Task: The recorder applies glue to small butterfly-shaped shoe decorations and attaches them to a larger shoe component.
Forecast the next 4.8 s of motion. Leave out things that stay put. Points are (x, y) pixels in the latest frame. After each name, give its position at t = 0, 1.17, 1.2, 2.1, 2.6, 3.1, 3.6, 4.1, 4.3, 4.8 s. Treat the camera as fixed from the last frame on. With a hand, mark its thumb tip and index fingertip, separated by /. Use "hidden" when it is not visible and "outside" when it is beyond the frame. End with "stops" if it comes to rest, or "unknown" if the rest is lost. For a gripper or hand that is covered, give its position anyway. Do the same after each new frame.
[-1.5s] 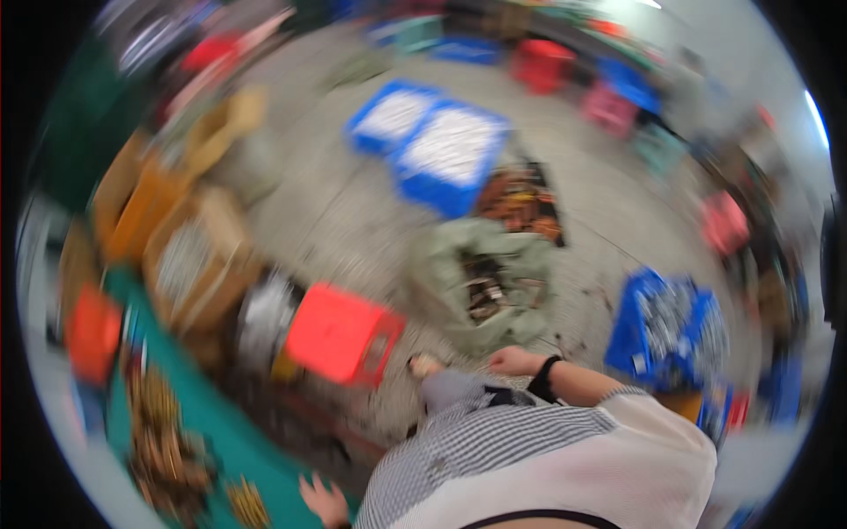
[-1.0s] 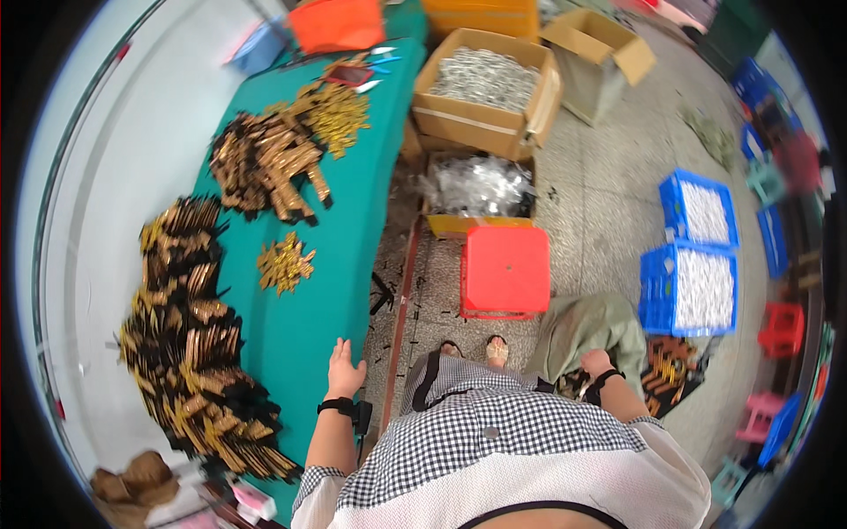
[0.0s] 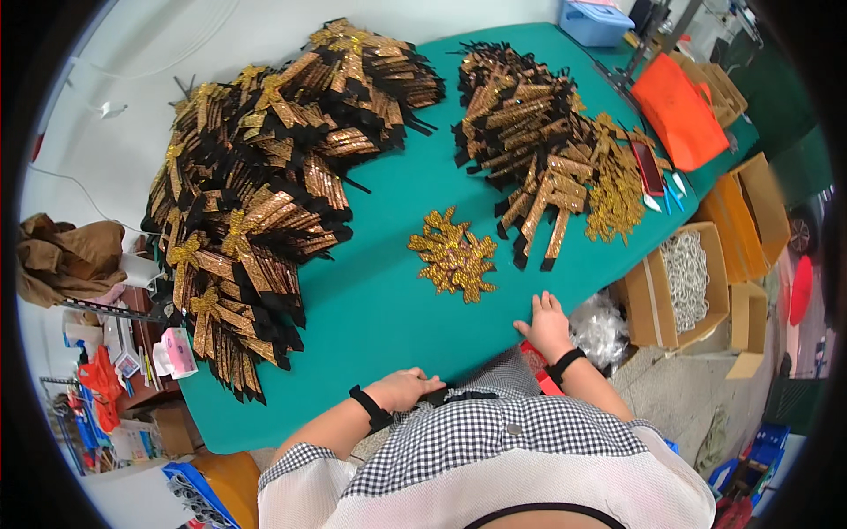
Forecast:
small white glue bottle: (651, 202) (651, 202) (651, 202) (651, 202) (650, 201) (687, 163) (737, 110) (786, 101) hidden hidden
left hand: (423, 394)/(444, 384) (436, 245)/(425, 244) (444, 237)/(432, 233) (499, 223)/(492, 223) (519, 272)/(515, 274) (523, 268)/(519, 269) (519, 276)/(516, 275) (508, 290)/(506, 287) (503, 294)/(502, 292) (499, 297)/(500, 294)
right hand: (517, 325)/(538, 296) (588, 213)/(585, 211) (591, 206)/(589, 204) (617, 386)/(616, 401) (654, 211)/(648, 232) (681, 179)/(683, 182) (745, 134)/(739, 129) unknown

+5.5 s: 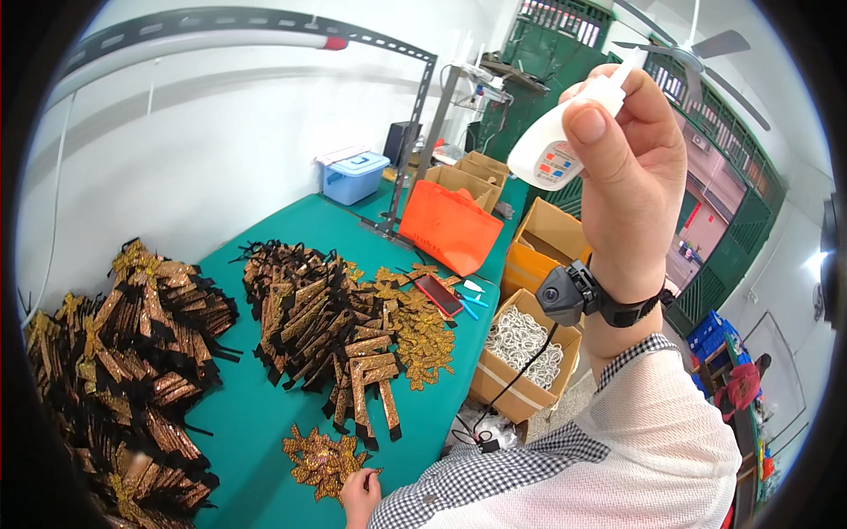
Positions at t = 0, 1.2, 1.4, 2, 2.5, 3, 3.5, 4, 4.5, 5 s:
small white glue bottle: (565, 134) (422, 389) (423, 393) (418, 383) (391, 367) (356, 336) (352, 337) (354, 351) (399, 386) (422, 375)
left hand: (374, 478)/(371, 474) (383, 504)/(377, 503) (382, 504)/(378, 504) (384, 502)/(374, 503) (370, 499)/(361, 502) (354, 488)/(350, 494) (355, 488)/(351, 495) (355, 493)/(351, 499) (372, 515)/(365, 517) (352, 468)/(342, 461)
right hand: (576, 118)/(572, 70) (411, 400)/(418, 403) (411, 404)/(413, 404) (414, 398)/(413, 394) (395, 379)/(393, 376) (360, 349)/(356, 337) (357, 353)/(352, 338) (362, 370)/(360, 364) (409, 399)/(401, 396) (432, 382)/(422, 379)

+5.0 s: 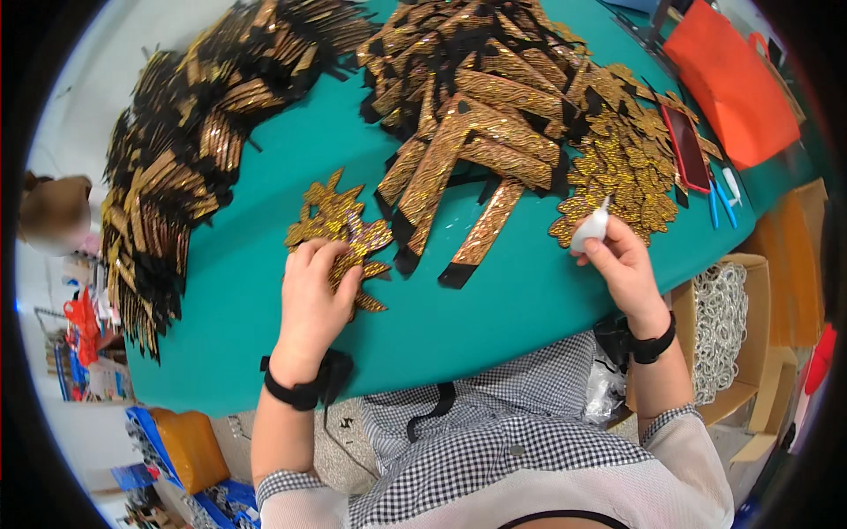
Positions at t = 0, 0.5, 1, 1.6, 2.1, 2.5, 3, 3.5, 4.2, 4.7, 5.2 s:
small white glue bottle: (590, 230) (581, 236) (585, 229) (586, 219) (498, 269) (502, 264) (482, 265) (481, 263) (494, 262) (470, 262) (465, 263)
V-shaped bronze rhinestone sandal strap: (461, 115) (455, 118) (392, 109) (427, 297) stops
gold rhinestone bow decoration: hidden hidden hidden hidden hidden hidden hidden hidden (354, 227) (331, 307) (422, 345)
left hand: (352, 268)/(343, 248) (458, 153)/(444, 113) (410, 159)/(377, 123) (416, 338)/(403, 304) (426, 347)/(416, 320) (350, 287)/(339, 266) (349, 267)/(332, 221) (332, 278)/(328, 237) (362, 247)/(374, 221) (310, 307)/(296, 284) (402, 351)/(406, 335)
right hand: (589, 242)/(579, 226) (578, 252)/(573, 238) (582, 244)/(577, 230) (589, 233)/(578, 207) (512, 265)/(500, 244) (515, 261)/(500, 235) (496, 259)/(480, 235) (497, 252)/(479, 229) (505, 253)/(490, 231) (478, 256)/(466, 238) (472, 259)/(462, 238)

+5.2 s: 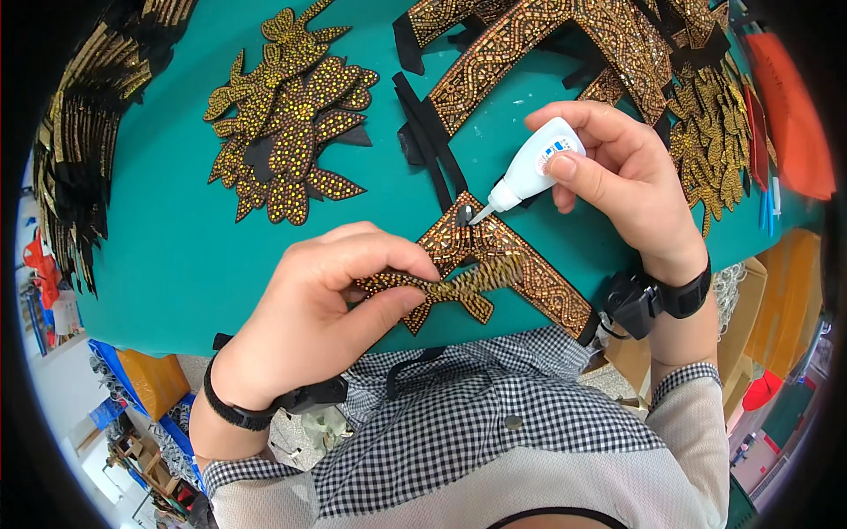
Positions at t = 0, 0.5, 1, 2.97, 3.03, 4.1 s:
small white glue bottle: (535, 165) (534, 162) (531, 151) (548, 129) (552, 127) hidden
gold rhinestone bow decoration: (441, 290) (449, 285) (460, 262) (464, 216) stops
left hand: (405, 295)/(416, 271) (417, 288)/(434, 255) (411, 258)/(421, 222) (420, 213)/(410, 175) (421, 216)/(411, 173) (439, 280)/(475, 227)
right hand: (554, 163)/(531, 123) (552, 163)/(528, 118) (549, 149)/(529, 111) (571, 123)/(549, 94) (573, 123)/(551, 93) unknown

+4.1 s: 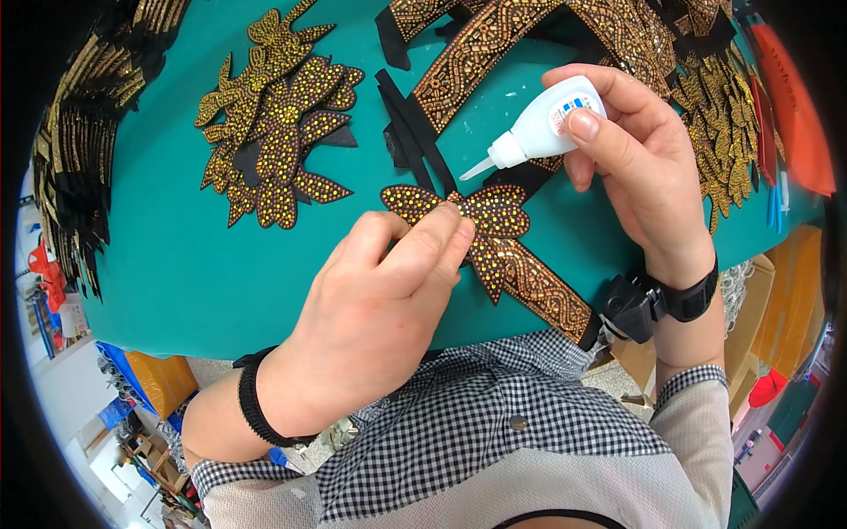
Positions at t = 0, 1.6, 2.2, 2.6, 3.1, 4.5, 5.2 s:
small white glue bottle: hidden (552, 125) (568, 84) (555, 66) (580, 88) (675, 73) (579, 105)
V-shaped bronze rhinestone sandal strap: (458, 225) (458, 225) (458, 225) (427, 213) (136, 190) (125, 140) (125, 140)
gold rhinestone bow decoration: (455, 216) (451, 212) (453, 209) (421, 213) (131, 187) (121, 137) (121, 137)
V-shaped bronze rhinestone sandal strap: (549, 3) (549, 3) (549, 3) (549, 3) (549, 3) outside (397, 167)
left hand: (432, 283)/(466, 229) (480, 324)/(477, 240) (450, 318)/(449, 219) (380, 292)/(367, 256) (137, 233)/(123, 228) (466, 42)/outside (351, 255)/(332, 210)

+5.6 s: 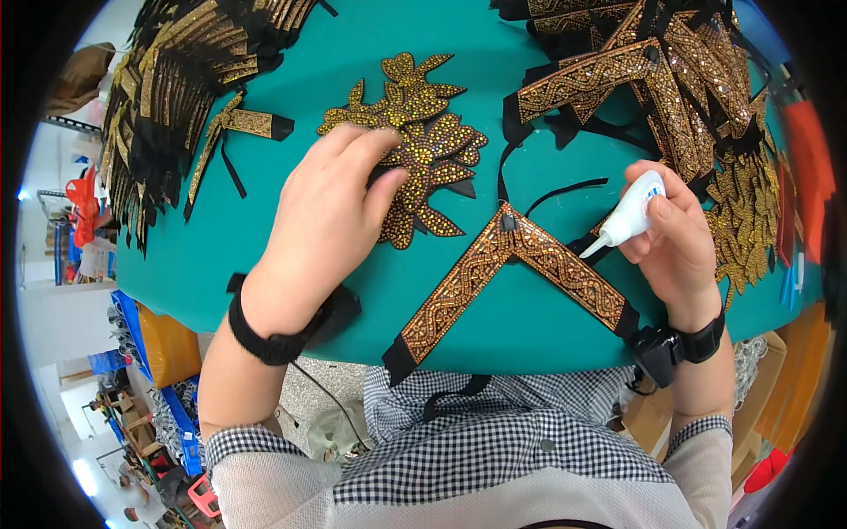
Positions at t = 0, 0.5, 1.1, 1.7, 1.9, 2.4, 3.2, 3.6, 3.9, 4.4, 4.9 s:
small white glue bottle: (630, 212) (601, 206) (587, 191) (581, 196) (575, 191) (568, 191) (566, 186) (570, 185) (580, 170) (588, 165) (594, 163)
gold rhinestone bow decoration: hidden (411, 109) (417, 126) (343, 111) (365, 186) (477, 281) (503, 261) (512, 265) (517, 245) (505, 228) (511, 225)
left hand: (390, 171)/(391, 137) (383, 128)/(412, 83) (406, 133)/(440, 125) (340, 116)/(362, 91) (343, 173)/(329, 141) (449, 289)/(462, 261) (459, 263)/(467, 235) (466, 265)/(473, 238) (478, 244)/(483, 220) (457, 225)/(462, 198) (481, 252)/(501, 213)
right hand: (660, 200)/(623, 170) (636, 192)/(602, 167) (611, 185)/(589, 164) (601, 195)/(583, 165) (593, 192)/(580, 162) (584, 192)/(572, 163) (584, 183)/(569, 152) (585, 185)/(571, 158) (603, 167)/(584, 140) (614, 160)/(595, 137) (623, 159)/(601, 136)

